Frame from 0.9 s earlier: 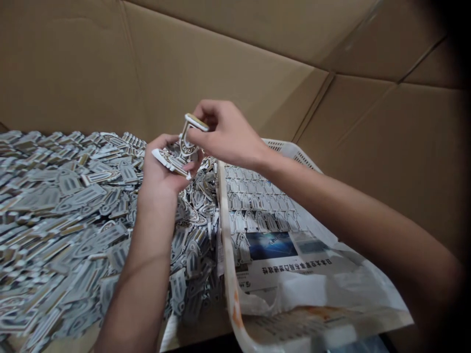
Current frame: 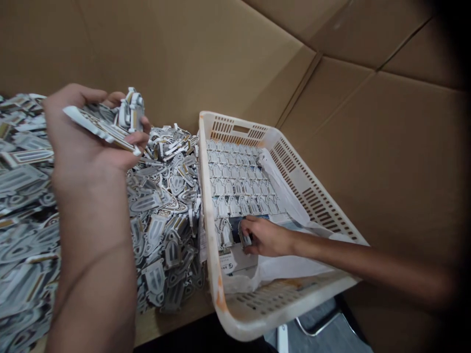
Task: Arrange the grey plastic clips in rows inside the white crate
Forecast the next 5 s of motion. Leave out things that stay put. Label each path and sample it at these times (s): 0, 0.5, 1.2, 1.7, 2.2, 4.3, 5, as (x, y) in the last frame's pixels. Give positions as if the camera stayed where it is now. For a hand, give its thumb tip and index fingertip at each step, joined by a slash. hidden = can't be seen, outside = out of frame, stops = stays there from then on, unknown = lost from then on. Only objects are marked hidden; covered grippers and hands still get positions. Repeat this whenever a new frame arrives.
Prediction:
bunch of grey plastic clips: (110, 123) (112, 122) (141, 130) (162, 146) (159, 145) (159, 136) (178, 146)
grey plastic clip: (246, 236) (242, 236) (238, 230) stops
grey plastic clip: hidden hidden hidden (192, 131) (187, 125) (250, 228) (250, 228)
left hand: (101, 90)/(103, 82) (110, 90)/(111, 94) (153, 111)/(154, 103) (189, 121)/(198, 113) (177, 123)/(180, 115) (182, 118)/(187, 110) (198, 129)/(205, 128)
right hand: (248, 252)/(247, 238) (244, 247)/(242, 237) (227, 165)/(233, 167) (190, 134)/(205, 121) (179, 117)/(195, 117) (247, 206)/(254, 207) (229, 158)/(233, 154)

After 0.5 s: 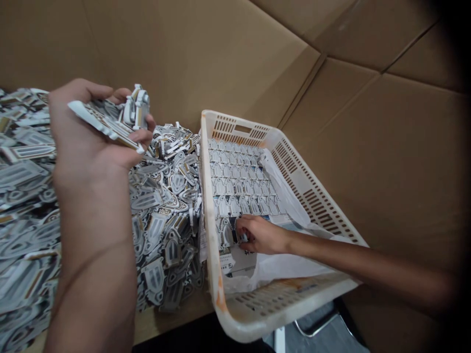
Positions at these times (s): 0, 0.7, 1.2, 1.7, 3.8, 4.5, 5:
bunch of grey plastic clips: (114, 120) (144, 128) (165, 145) (161, 144) (161, 135) (180, 145) (175, 139)
grey plastic clip: hidden hidden (195, 130) (190, 124) (250, 229) stops
grey plastic clip: hidden hidden hidden hidden hidden (239, 147) (276, 224)
left hand: (113, 87)/(114, 91) (156, 110)/(157, 101) (192, 121)/(201, 112) (180, 122)/(183, 113) (185, 117)/(190, 109) (200, 128)/(208, 128) (190, 128)/(194, 122)
right hand: (244, 247)/(242, 238) (229, 165)/(235, 167) (193, 133)/(208, 120) (183, 116)/(198, 117) (247, 207)/(255, 208) (231, 158)/(235, 154) (273, 233)/(281, 234)

